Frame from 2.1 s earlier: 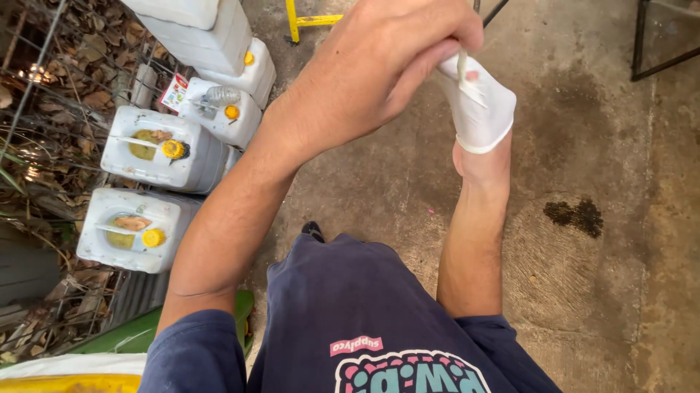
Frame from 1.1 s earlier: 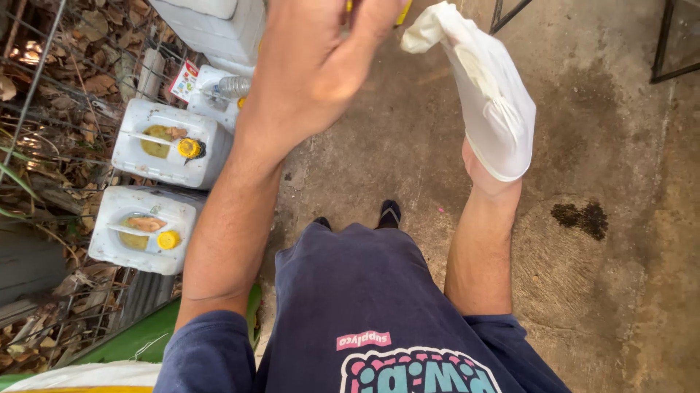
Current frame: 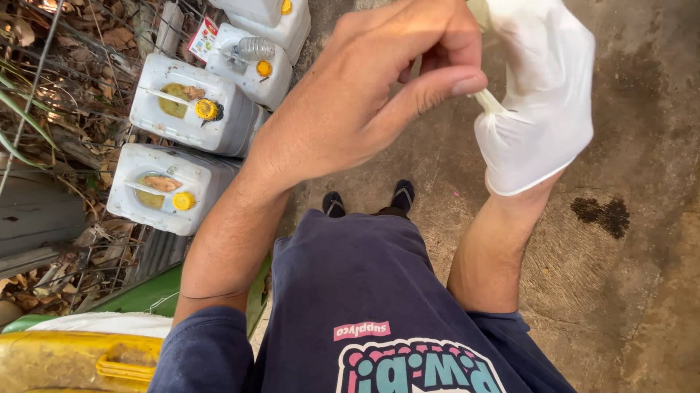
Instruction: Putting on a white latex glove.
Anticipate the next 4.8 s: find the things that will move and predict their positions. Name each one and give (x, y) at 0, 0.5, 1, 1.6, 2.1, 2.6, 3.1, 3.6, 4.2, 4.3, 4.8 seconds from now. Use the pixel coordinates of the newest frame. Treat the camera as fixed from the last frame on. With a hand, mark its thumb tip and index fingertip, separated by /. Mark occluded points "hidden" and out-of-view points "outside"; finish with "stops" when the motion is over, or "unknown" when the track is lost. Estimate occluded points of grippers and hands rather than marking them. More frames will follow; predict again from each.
white latex glove: (538, 105) (537, 102) (529, 96) (525, 109) (526, 106) (521, 107) (515, 107) (507, 112) (471, 113) (473, 109) (500, 120)
left hand: (469, 82)/(447, 74) (443, 134)/(454, 103) (461, 166)/(436, 152) (440, 174)/(437, 161) (448, 173)/(448, 156) (439, 173)/(449, 134) (433, 135)/(434, 97) (434, 147)/(437, 125) (408, 179)/(409, 165) (420, 189)/(407, 177) (416, 162)/(397, 162)
right hand: (473, 65)/(499, 17) (486, 85)/(502, 21) (490, 90)/(515, 55) (494, 102)/(521, 58) (502, 131)/(537, 67) (463, 139)/(532, 46) (465, 105)/(510, 43) (480, 129)/(506, 49) (454, 119)/(473, 47) (455, 124)/(479, 51) (443, 113)/(492, 51)

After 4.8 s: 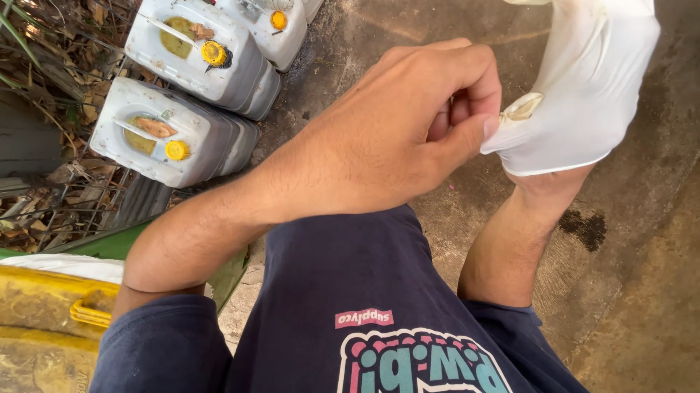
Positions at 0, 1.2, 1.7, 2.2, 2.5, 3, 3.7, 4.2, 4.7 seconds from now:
white latex glove: (585, 90) (599, 88) (606, 92) (593, 92) (591, 91) (542, 85) (549, 40) (556, 42) (563, 43)
left hand: (495, 118)/(473, 115) (493, 151)/(473, 127) (460, 130)/(451, 134) (468, 122)/(455, 117) (441, 97)/(417, 106) (491, 197)/(477, 155) (488, 113)/(487, 94) (488, 126)/(497, 113) (507, 146)/(511, 119)
right hand: (505, 82)/(577, 19) (504, 110)/(552, 43) (449, 88)/(532, 6) (454, 126)/(523, 18) (428, 110)/(513, 24) (495, 81)/(525, 23) (489, 62)/(505, 39) (507, 66)/(519, 43) (527, 63)/(555, 27)

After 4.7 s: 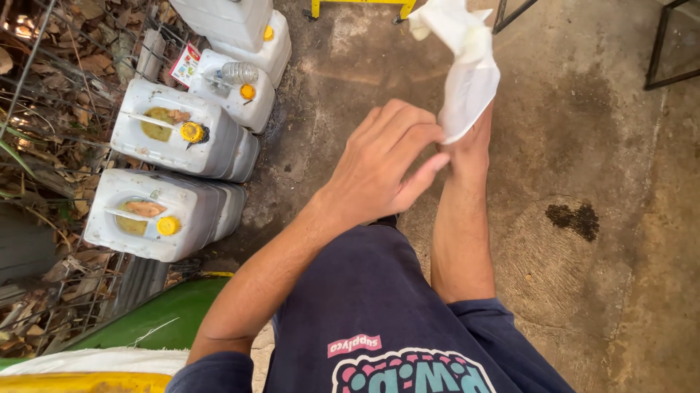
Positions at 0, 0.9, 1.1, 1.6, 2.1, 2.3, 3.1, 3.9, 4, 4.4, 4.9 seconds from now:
white latex glove: (468, 63) (472, 74) (452, 69) (496, 67) (477, 88) (476, 91) (476, 85) (511, 92) (532, 88) (597, 68) (642, 47)
left hand: (440, 156)/(436, 134) (478, 157)/(499, 124) (463, 146)/(483, 115) (486, 131)/(496, 98) (453, 136)/(450, 122) (432, 153)/(436, 142) (457, 104)/(431, 112) (462, 116)/(449, 121) (481, 97)/(459, 94) (556, 70)/(547, 65) (603, 71)/(615, 54)
right hand: (450, 82)/(465, 49) (484, 78)/(461, 39) (482, 75)/(462, 33) (526, 72)/(480, 36) (480, 63)/(434, 46) (464, 94)/(434, 62) (450, 78)/(449, 42) (472, 60)/(474, 34) (485, 53)/(501, 25) (515, 77)/(546, 60) (552, 65)/(566, 57)

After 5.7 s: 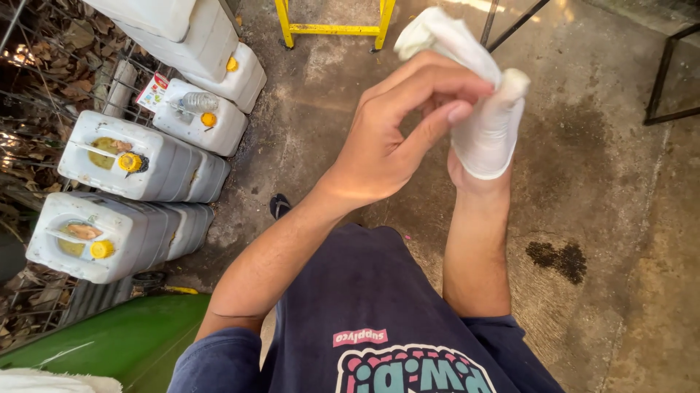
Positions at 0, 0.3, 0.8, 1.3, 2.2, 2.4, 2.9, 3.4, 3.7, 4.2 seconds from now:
white latex glove: (483, 100) (496, 107) (505, 96) (513, 85) (523, 79) (515, 75) (482, 87) (494, 110) (500, 103) (511, 72)
left hand: (464, 111)/(475, 89) (484, 98)/(484, 94) (430, 48)/(440, 22) (477, 73)/(470, 61) (461, 83)/(446, 89) (459, 114)/(444, 120) (462, 105)/(473, 81) (501, 95)/(487, 88) (494, 115)/(496, 104) (499, 90)/(486, 67)
right hand: (506, 105)/(449, 58) (489, 106)/(449, 53) (494, 107)/(464, 18) (486, 86)/(465, 17) (457, 45)/outside (456, 45)/outside (510, 83)/(440, 40) (536, 63)/(441, 54) (538, 73)/(466, 68) (490, 62)/(483, 23)

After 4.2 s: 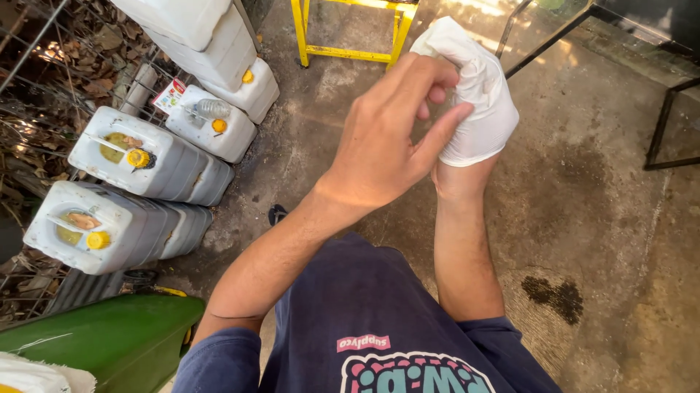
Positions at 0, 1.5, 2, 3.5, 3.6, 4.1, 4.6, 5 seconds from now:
white latex glove: (476, 94) (434, 38) (437, 57) (449, 39) (455, 28) (479, 43) (452, 25) (407, 35)
left hand: (462, 109)/(450, 87) (402, 88)/(413, 69) (408, 78)/(414, 67) (463, 93)/(479, 76) (467, 84)/(483, 64) (442, 92)/(436, 73) (424, 71)/(422, 63) (372, 74)/(358, 64)
right hand: (457, 84)/(456, 49) (394, 86)/(400, 83) (367, 88)/(385, 66) (438, 56)/(428, 38) (441, 55)/(437, 35) outside (493, 3)/outside (448, 10)/outside

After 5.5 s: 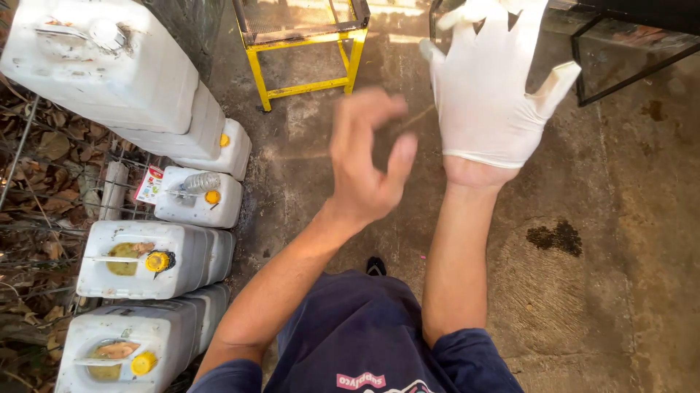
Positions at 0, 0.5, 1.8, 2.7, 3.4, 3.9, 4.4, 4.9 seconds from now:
white latex glove: (490, 92) (508, 93) (543, 104) (520, 130) (524, 144) (535, 131) (500, 131) (513, 147)
left hand: (422, 142)/(403, 99) outside/(405, 12) (438, 78)/(426, 80) (455, 37)/(429, 41) (471, 48)/(457, 40) (462, 36)/(429, 30) unknown
right hand: (577, 74)/(523, 8) (595, 58)/(527, 4) (641, 86)/(566, 30) (632, 110)/(517, 72) (652, 115)/(516, 78) (676, 112)/(560, 10) (613, 95)/(476, 24) (632, 123)/(478, 48)

